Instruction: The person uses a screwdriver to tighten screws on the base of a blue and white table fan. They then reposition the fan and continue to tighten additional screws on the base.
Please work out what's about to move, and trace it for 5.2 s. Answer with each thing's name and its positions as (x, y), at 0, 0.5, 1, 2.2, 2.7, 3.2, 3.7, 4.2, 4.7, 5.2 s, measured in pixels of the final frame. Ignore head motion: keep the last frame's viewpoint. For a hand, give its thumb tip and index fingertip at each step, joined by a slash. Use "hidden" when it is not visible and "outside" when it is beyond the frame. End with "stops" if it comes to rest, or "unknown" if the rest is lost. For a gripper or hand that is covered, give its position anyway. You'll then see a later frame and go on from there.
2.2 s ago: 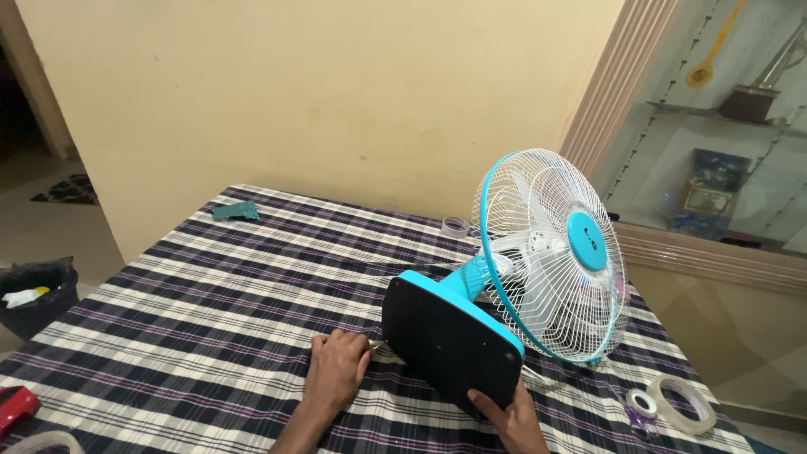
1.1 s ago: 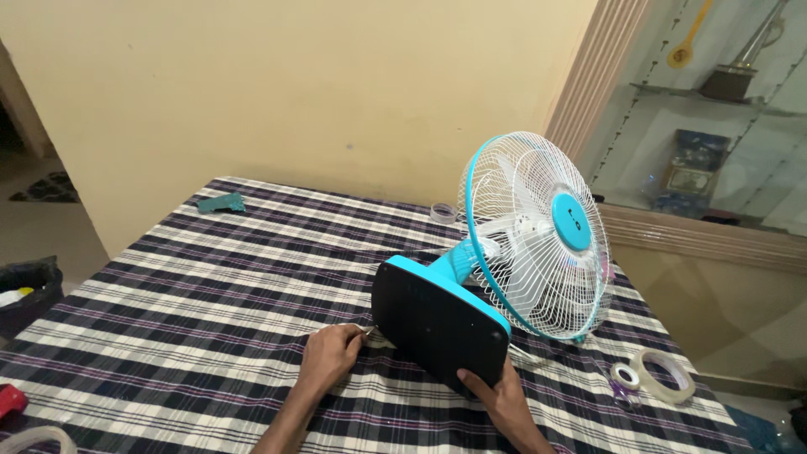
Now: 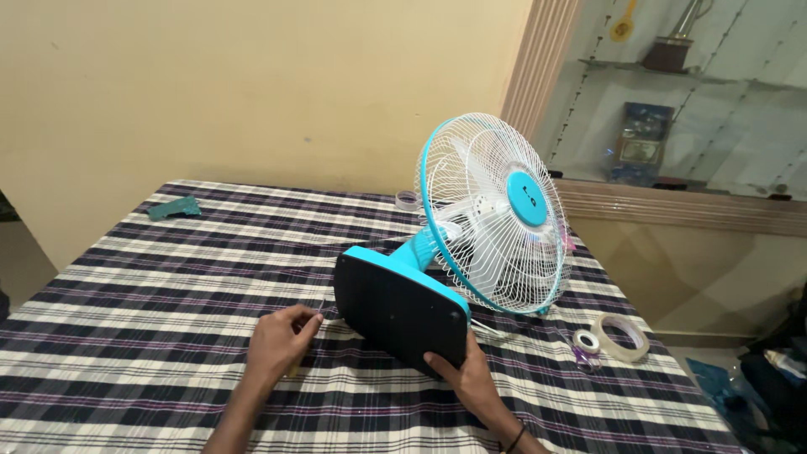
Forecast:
yellow screwdriver: (303, 343) (317, 324) (379, 364) (356, 367) (349, 370) (348, 357) stops
left hand: (321, 317)/(316, 320) (312, 295)/(310, 309) (375, 343)/(361, 347) (345, 304)/(354, 297) (347, 302)/(354, 311) (349, 296)/(358, 297) (352, 295)/(357, 304) stops
right hand: (426, 355)/(444, 322) (447, 344)/(478, 316) (394, 383)/(400, 364) (361, 357)/(349, 362) (352, 349)/(338, 352) (349, 350)/(340, 356) stops

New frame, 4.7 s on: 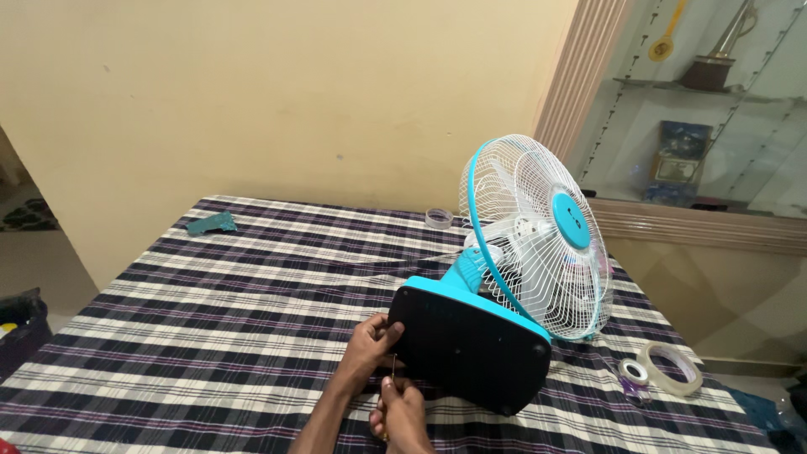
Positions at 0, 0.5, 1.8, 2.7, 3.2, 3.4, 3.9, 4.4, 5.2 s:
yellow screwdriver: (392, 383) (390, 381) (393, 379) (386, 392) (399, 385) (397, 386) (395, 381) (395, 377) (398, 404)
right hand: (387, 379)/(382, 389) (388, 377)/(380, 383) (381, 380)/(387, 380) (393, 374)/(384, 384) (391, 386)/(398, 378) (391, 386)/(397, 377) (392, 379)/(395, 374) (393, 375)/(385, 373) (401, 373)/(385, 375)

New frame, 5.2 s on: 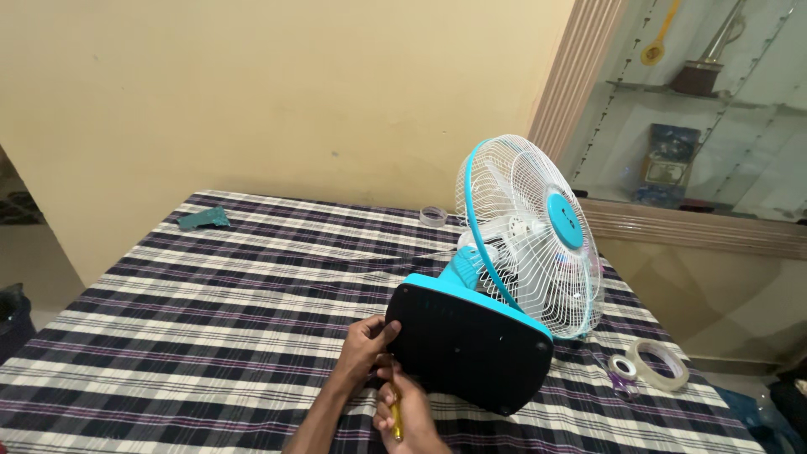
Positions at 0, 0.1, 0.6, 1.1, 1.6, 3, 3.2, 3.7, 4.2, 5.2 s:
yellow screwdriver: (395, 404) (400, 403) (396, 388) (395, 388) (396, 387) (391, 381) (391, 380) (391, 383) (390, 381) (391, 376)
right hand: (398, 372)/(382, 375) (398, 375)/(385, 372) (392, 396)/(379, 401) (389, 395)/(380, 402) (391, 395)/(380, 400) (394, 377)/(377, 392) (388, 382)/(384, 394) (389, 383)/(385, 391) (385, 380)/(375, 385) (392, 377)/(379, 389)

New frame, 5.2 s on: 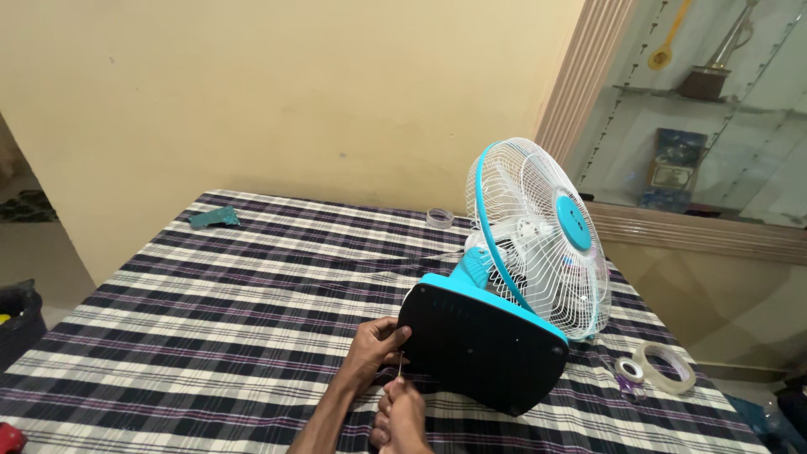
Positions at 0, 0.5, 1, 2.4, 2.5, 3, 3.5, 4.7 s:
yellow screwdriver: (400, 377) (396, 385) (411, 396) (535, 427) (548, 428) (606, 428) (594, 411) (633, 420)
left hand: (409, 329)/(412, 332) (409, 328)/(412, 332) (405, 323)/(410, 328) (389, 297)/(387, 288) (399, 299)/(397, 293) (570, 452)/(564, 447) (617, 425)/(609, 386) (575, 360)/(540, 334)
right hand: (401, 378)/(388, 390) (405, 379)/(388, 386) (416, 385)/(404, 400) (538, 440)/(532, 423) (551, 443)/(543, 426) (600, 419)/(596, 403) (603, 419)/(603, 402) (673, 368)/(666, 367)

